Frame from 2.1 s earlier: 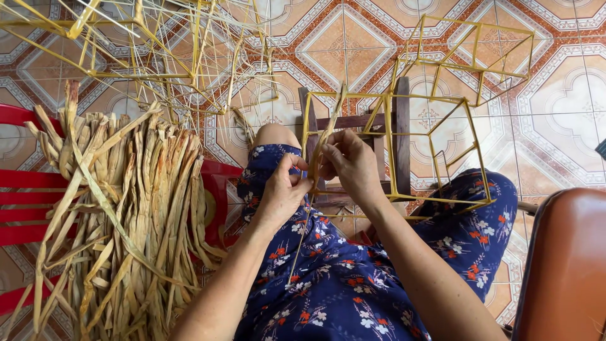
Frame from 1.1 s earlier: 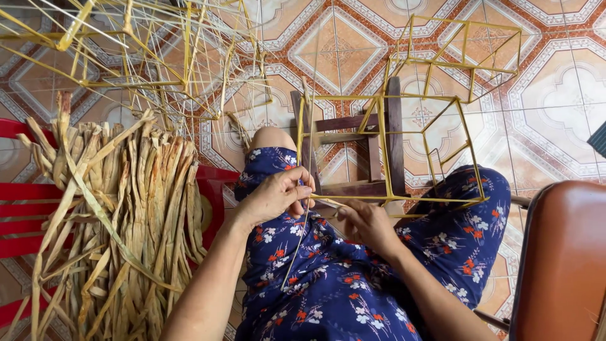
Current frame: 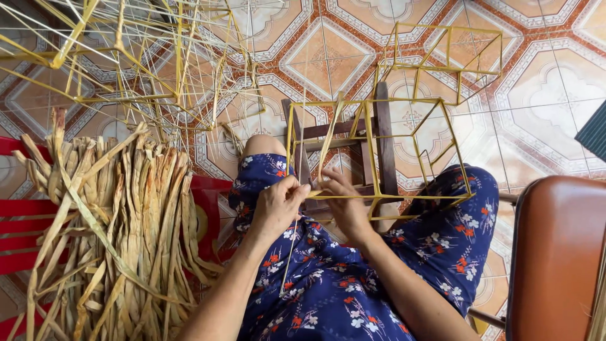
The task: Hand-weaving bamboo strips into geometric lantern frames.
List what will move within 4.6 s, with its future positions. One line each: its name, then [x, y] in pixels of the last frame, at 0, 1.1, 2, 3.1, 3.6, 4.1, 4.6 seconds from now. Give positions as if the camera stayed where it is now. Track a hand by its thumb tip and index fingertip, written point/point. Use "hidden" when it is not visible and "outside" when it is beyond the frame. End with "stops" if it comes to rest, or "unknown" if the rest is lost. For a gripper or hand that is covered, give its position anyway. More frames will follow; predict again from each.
dried water hyacinth strip: [329, 135] [328, 100] [320, 142] [320, 139] [315, 137] stops
thin bamboo stick: hidden hidden outside hidden [352, 125] [318, 158] [317, 161]
left hand: [310, 186]/[303, 195] [312, 187]/[311, 195] [310, 185]/[308, 197] [312, 182]/[312, 186] [311, 177]/[309, 183] [309, 175]/[308, 179] [307, 175]/[310, 170]
right hand: [323, 199]/[321, 186] [604, 149]/[560, 129] outside outside [355, 109]/[353, 115] [327, 137]/[328, 143] [330, 218]/[328, 211]

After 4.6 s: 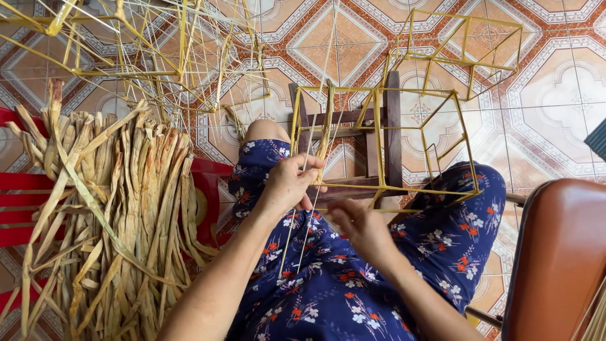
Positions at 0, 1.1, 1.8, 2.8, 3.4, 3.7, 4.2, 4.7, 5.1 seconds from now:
dried water hyacinth strip: [327, 128] [374, 166] [326, 106] [362, 137] [347, 140] [351, 138] [346, 136] [350, 129] [349, 128]
yellow wire lantern frame: [381, 144] [379, 146] [382, 150] [383, 160] [374, 153] [375, 155] [369, 155] [377, 147] [377, 143]
thin bamboo stick: [310, 144] [308, 152] [306, 151] [309, 150] [300, 144] [303, 143] [296, 145] [301, 146] [302, 144]
thin bamboo stick: hidden hidden hidden hidden outside outside outside [436, 119] [346, 143]
left hand: [313, 170]/[317, 165] [325, 194]/[322, 183] [326, 179]/[328, 189] [337, 195]/[333, 181] [327, 180]/[324, 193] [327, 181]/[325, 195] [323, 179]/[322, 184] [329, 173]/[326, 177] [326, 169]/[326, 172]
right hand: [334, 214]/[333, 207] [401, 167]/[379, 181] [338, 200]/[333, 192] [406, 105]/[382, 105] outside [602, 320]/[603, 323] outside [476, 90]/[474, 95] [349, 132]/[349, 137]

